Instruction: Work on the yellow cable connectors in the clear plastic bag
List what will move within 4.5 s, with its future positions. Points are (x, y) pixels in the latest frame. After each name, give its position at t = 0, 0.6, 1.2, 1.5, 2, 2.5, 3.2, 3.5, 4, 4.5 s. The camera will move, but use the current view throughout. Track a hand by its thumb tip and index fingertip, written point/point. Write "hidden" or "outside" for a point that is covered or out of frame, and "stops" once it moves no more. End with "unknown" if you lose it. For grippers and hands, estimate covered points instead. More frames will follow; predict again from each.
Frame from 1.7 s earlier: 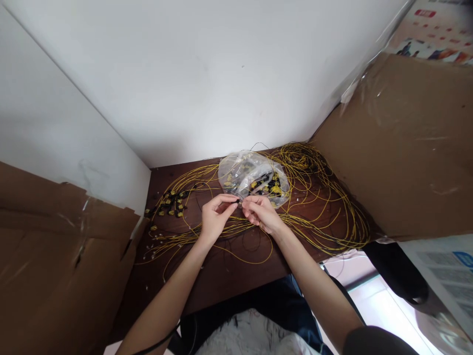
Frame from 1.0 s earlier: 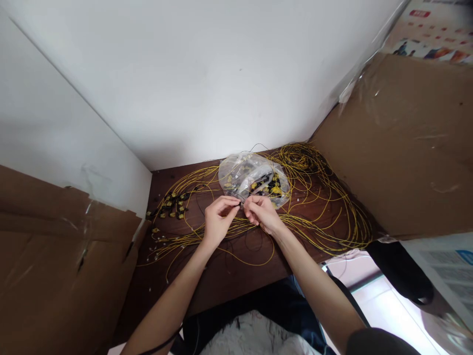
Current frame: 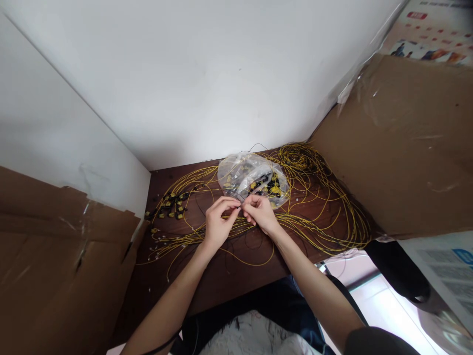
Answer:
thin yellow cable with small black connector: (242, 205) (237, 201) (239, 202) (239, 202) (238, 202) (235, 199) (236, 201) stops
left hand: (239, 209)/(242, 207) (237, 206)/(236, 202) stops

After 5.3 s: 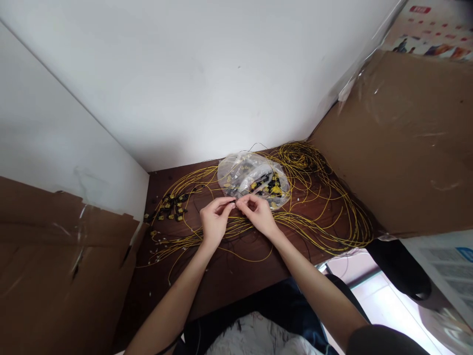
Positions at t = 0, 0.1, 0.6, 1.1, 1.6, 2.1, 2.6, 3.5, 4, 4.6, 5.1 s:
right hand: (238, 203)/(237, 206) (238, 203)/(238, 207) (238, 204)/(239, 209) (239, 203)/(241, 198) (241, 202)/(243, 200) (240, 203)/(246, 203) (240, 201)/(240, 206) (239, 207)/(246, 219) (243, 201)/(243, 210) (239, 203)/(239, 206) (237, 206)/(239, 206)

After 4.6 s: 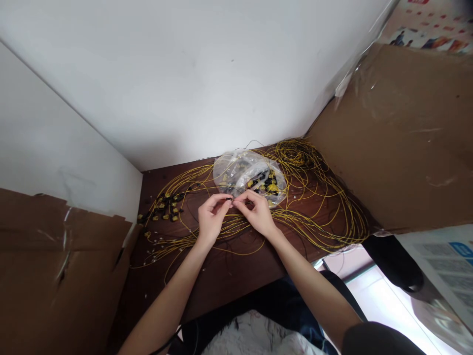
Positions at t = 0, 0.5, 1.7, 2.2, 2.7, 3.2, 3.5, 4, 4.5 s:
left hand: (232, 202)/(231, 198) (226, 198)/(225, 195) (226, 198)/(226, 198) (219, 196)/(220, 196) (216, 195)/(216, 195) (215, 195)/(215, 195) (218, 197)/(219, 198) (231, 205)/(232, 206) (228, 202)/(229, 203)

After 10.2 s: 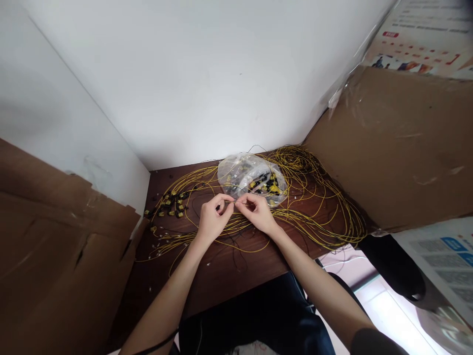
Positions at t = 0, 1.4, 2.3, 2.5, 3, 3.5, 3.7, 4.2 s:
left hand: (233, 205)/(234, 203) (232, 202)/(230, 214) (232, 202)/(231, 213) (231, 202)/(230, 212) (230, 201)/(231, 211) (235, 204)/(234, 215) (232, 202)/(232, 211) (228, 201)/(229, 203)

